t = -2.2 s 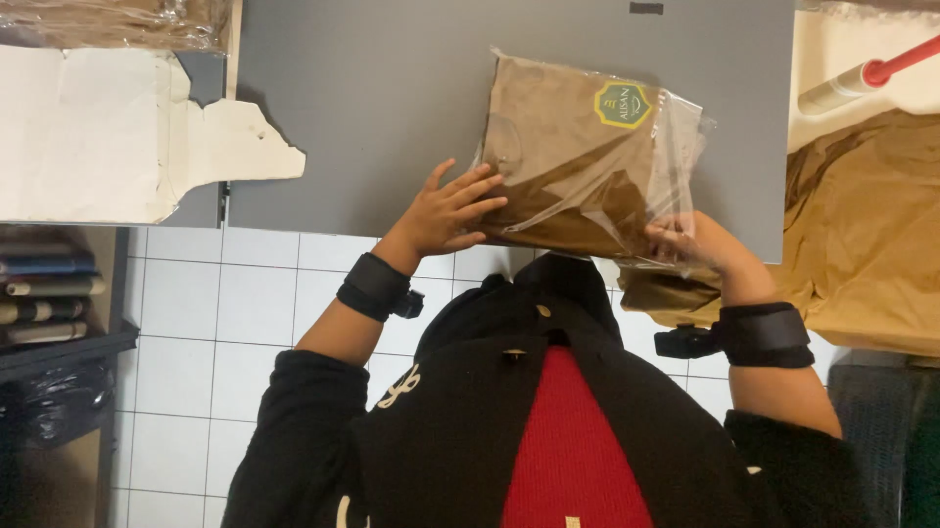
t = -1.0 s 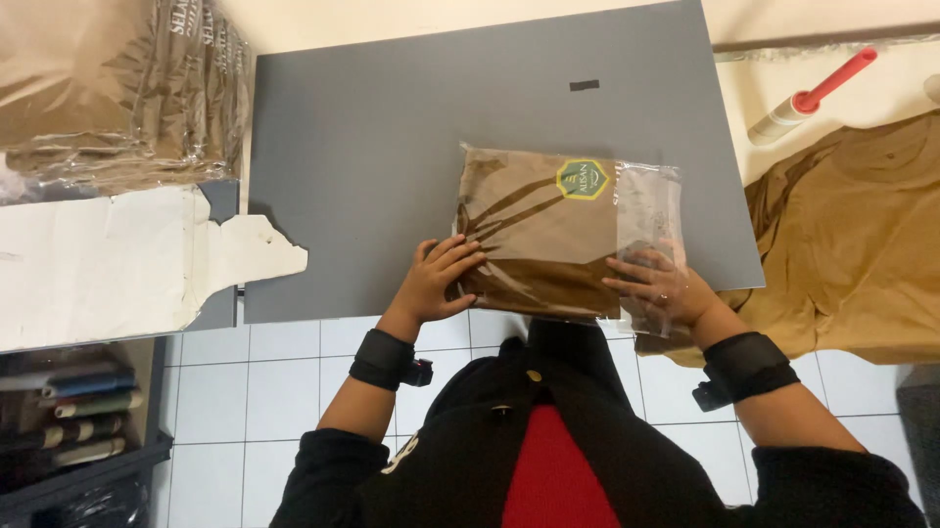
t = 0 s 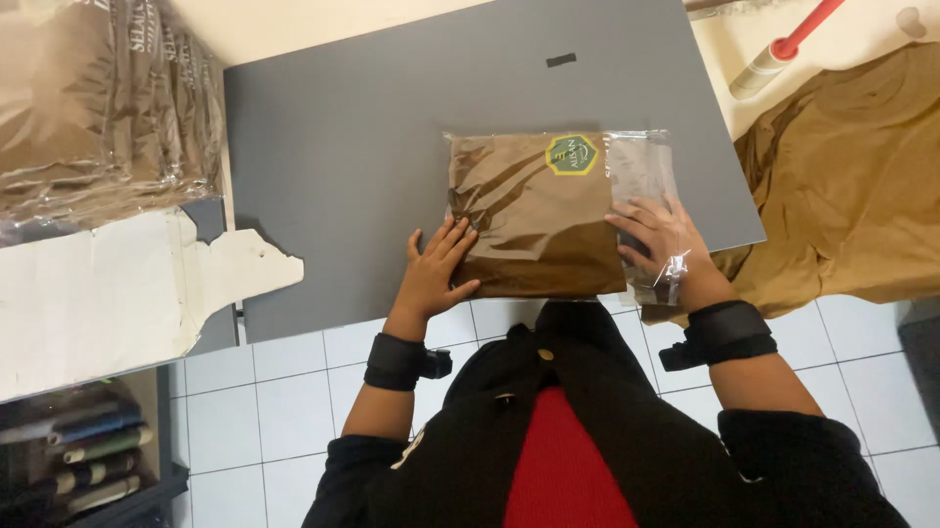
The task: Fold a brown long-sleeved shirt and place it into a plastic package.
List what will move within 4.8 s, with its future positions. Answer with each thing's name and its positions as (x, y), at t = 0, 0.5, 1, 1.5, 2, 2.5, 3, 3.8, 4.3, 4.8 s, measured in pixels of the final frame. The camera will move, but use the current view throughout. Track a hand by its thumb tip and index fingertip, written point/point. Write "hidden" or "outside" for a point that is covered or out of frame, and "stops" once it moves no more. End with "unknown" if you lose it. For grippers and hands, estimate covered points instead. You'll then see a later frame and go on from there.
folded brown shirt in clear plastic bag: (540, 214) (545, 221) (533, 226) (530, 235) (531, 240) (550, 223) (590, 65) (504, 204) (496, 196) (502, 195)
left hand: (480, 282)/(474, 232) (479, 285)/(474, 235) (467, 290)/(463, 240) (489, 219)/(495, 200) (583, 158)/(578, 143) (580, 123)/(571, 119) outside (440, 304)/(438, 302) (435, 292)/(437, 291) (433, 257)/(431, 257)
right hand: (621, 251)/(610, 216) (663, 254)/(661, 234) (613, 340)/(603, 330) (597, 313)/(593, 325) (588, 309)/(579, 327) (626, 275)/(609, 284) (735, 29)/(713, 17) (618, 284)/(595, 272) (609, 253)/(603, 250) (592, 212)/(598, 219)

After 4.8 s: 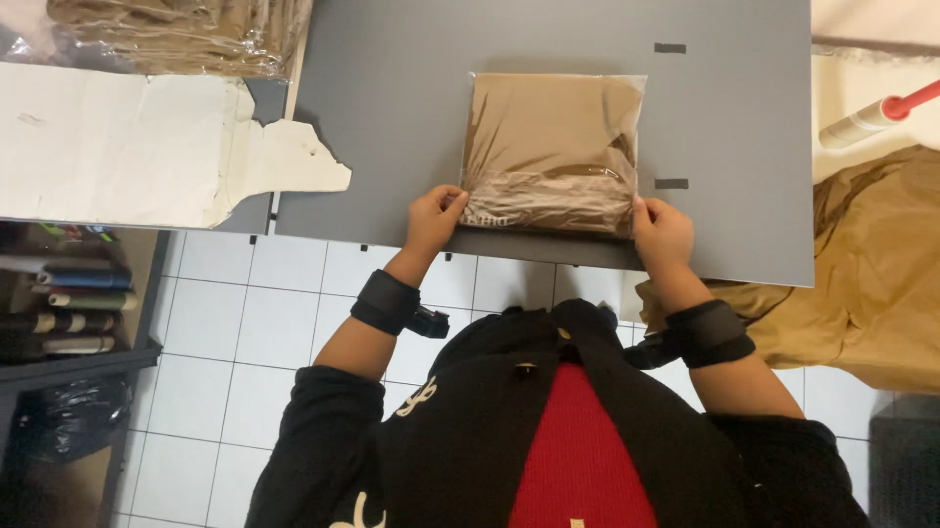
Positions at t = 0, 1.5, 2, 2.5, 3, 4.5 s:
folded brown shirt in clear plastic bag: (554, 154) (540, 134) (520, 138) (553, 32) outside outside
left hand: (465, 195)/(462, 195) (473, 187)/(484, 183) (470, 195)/(474, 135) (199, 187)/(187, 158) (153, 195)/(145, 174) (158, 212)/(166, 202)
right hand: (637, 199)/(639, 209) (543, 214)/(533, 189) (557, 200)/(539, 176) (576, 24)/outside outside outside

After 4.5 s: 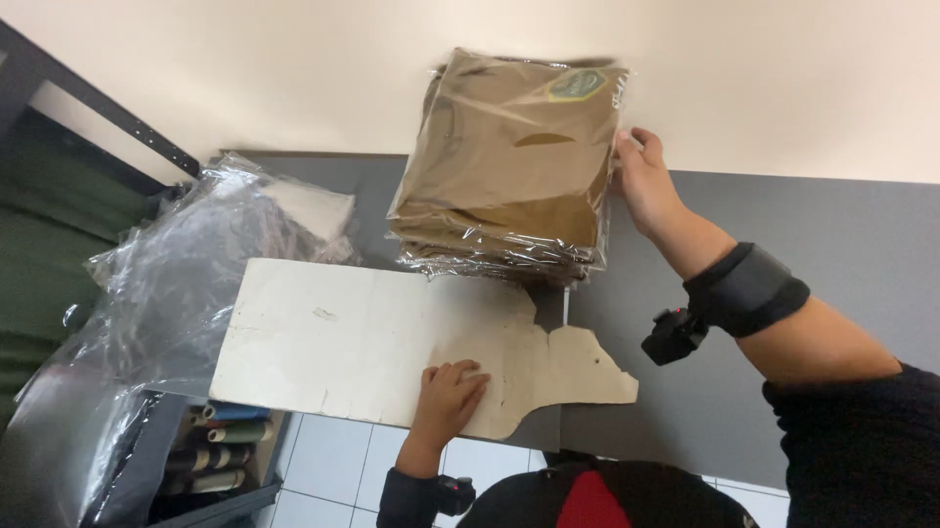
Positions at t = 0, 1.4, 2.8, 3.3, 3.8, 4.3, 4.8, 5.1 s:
left hand: (480, 388)/(485, 378) (857, 514)/(899, 486) (887, 491)/(871, 437) outside outside outside outside outside
right hand: (624, 134)/(640, 131) outside outside outside outside outside outside outside

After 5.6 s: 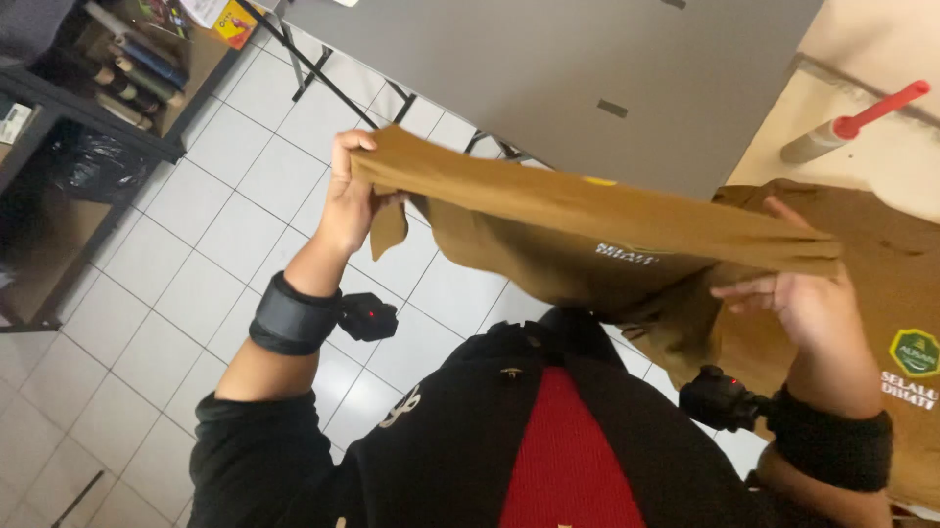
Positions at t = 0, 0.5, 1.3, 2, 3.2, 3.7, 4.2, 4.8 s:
brown long-sleeved shirt: (580, 242) (608, 48) (615, 81) (634, 107) (659, 121) stops
lint roller with red handle: (839, 132) (839, 132) (839, 132) (839, 132) (839, 132) outside (616, 187) (655, 226)
left hand: (371, 164)/(373, 150) outside (482, 94)/(525, 64) (473, 121)/(491, 102) (494, 131)/(515, 88) (495, 151)/(516, 90) (492, 164)/(513, 98) (485, 168)/(501, 103)
right hand: (793, 238)/(773, 203) (879, 28)/outside (700, 160)/(741, 113) (930, 221)/(923, 232) outside outside (613, 266)/(627, 241) (662, 309)/(692, 290)

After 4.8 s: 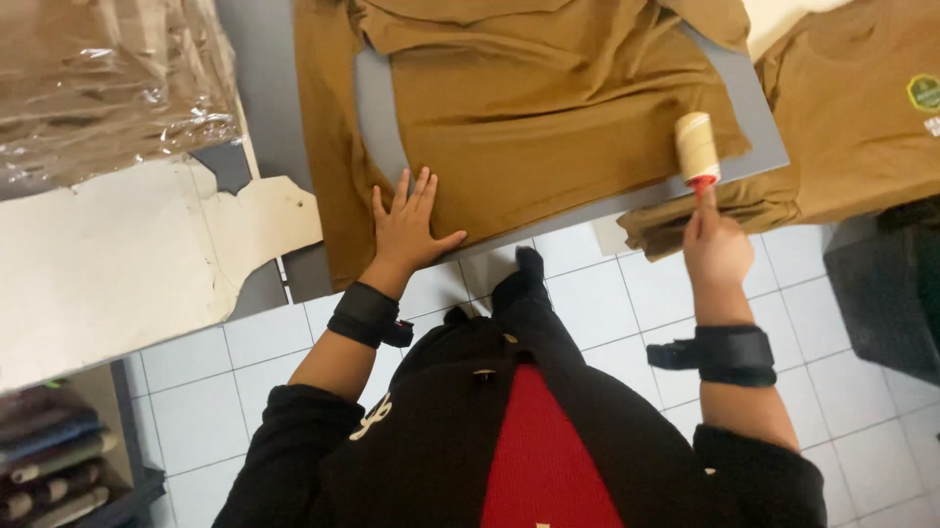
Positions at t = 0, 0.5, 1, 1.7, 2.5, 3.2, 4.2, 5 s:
brown long-sleeved shirt: (543, 95) (543, 95) (543, 95) (543, 95) (542, 86) (533, 79) stops
lint roller with red handle: (701, 172) (711, 157) (584, 189) (539, 214) (712, 160) (687, 152) (662, 130) (740, 124)
left hand: (461, 235)/(428, 172) (459, 233)/(427, 171) (458, 231)/(424, 172) (460, 231)/(426, 169) (454, 217)/(436, 187) (465, 232)/(429, 169) stops
right hand: (692, 217)/(703, 185) (696, 202)/(710, 169) (611, 218)/(615, 215) (572, 249)/(561, 223) (688, 200)/(710, 166) (665, 197)/(684, 164) (669, 167)/(685, 156) (715, 162)/(728, 136)

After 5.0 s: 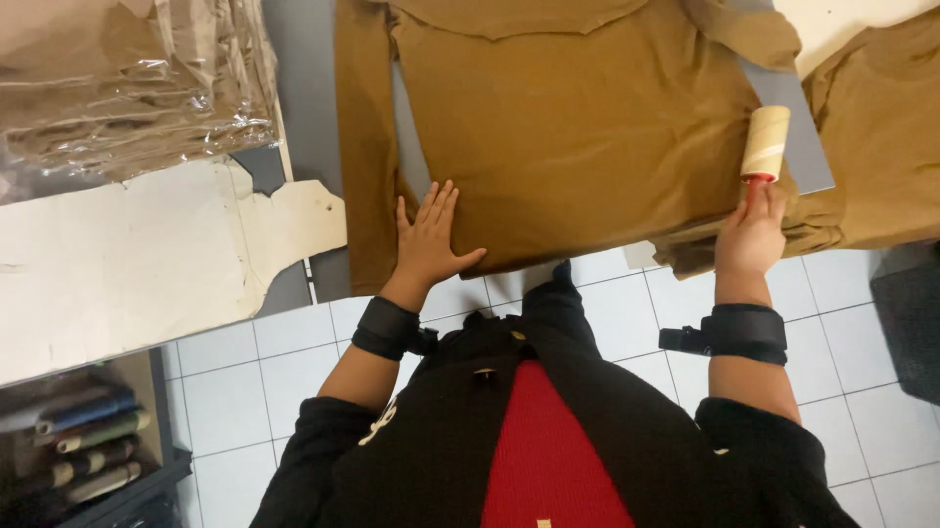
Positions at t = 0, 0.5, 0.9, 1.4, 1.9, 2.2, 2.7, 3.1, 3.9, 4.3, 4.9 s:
lint roller with red handle: (759, 170) (691, 183) (602, 207) (787, 187) (756, 172) (590, 192) (591, 174) (576, 177) (534, 191) (700, 146) (717, 144)
left hand: (483, 253)/(454, 190) (485, 244)/(454, 188) (482, 244)/(449, 188) (479, 244)/(446, 189) (477, 247)/(446, 192) (478, 246)/(449, 193) (481, 247)/(447, 191) (481, 248)/(447, 191) (479, 250)/(438, 190) (475, 251)/(437, 191) (466, 246)/(429, 183)
right hand: (732, 205)/(747, 182) (688, 222)/(696, 198) (629, 242)/(626, 220) (755, 213)/(777, 213) (717, 212)/(744, 197) (615, 228)/(607, 201) (591, 217)/(591, 185) (580, 217)/(576, 191) (557, 226)/(544, 198) (681, 183)/(693, 155) (716, 186)/(716, 163)

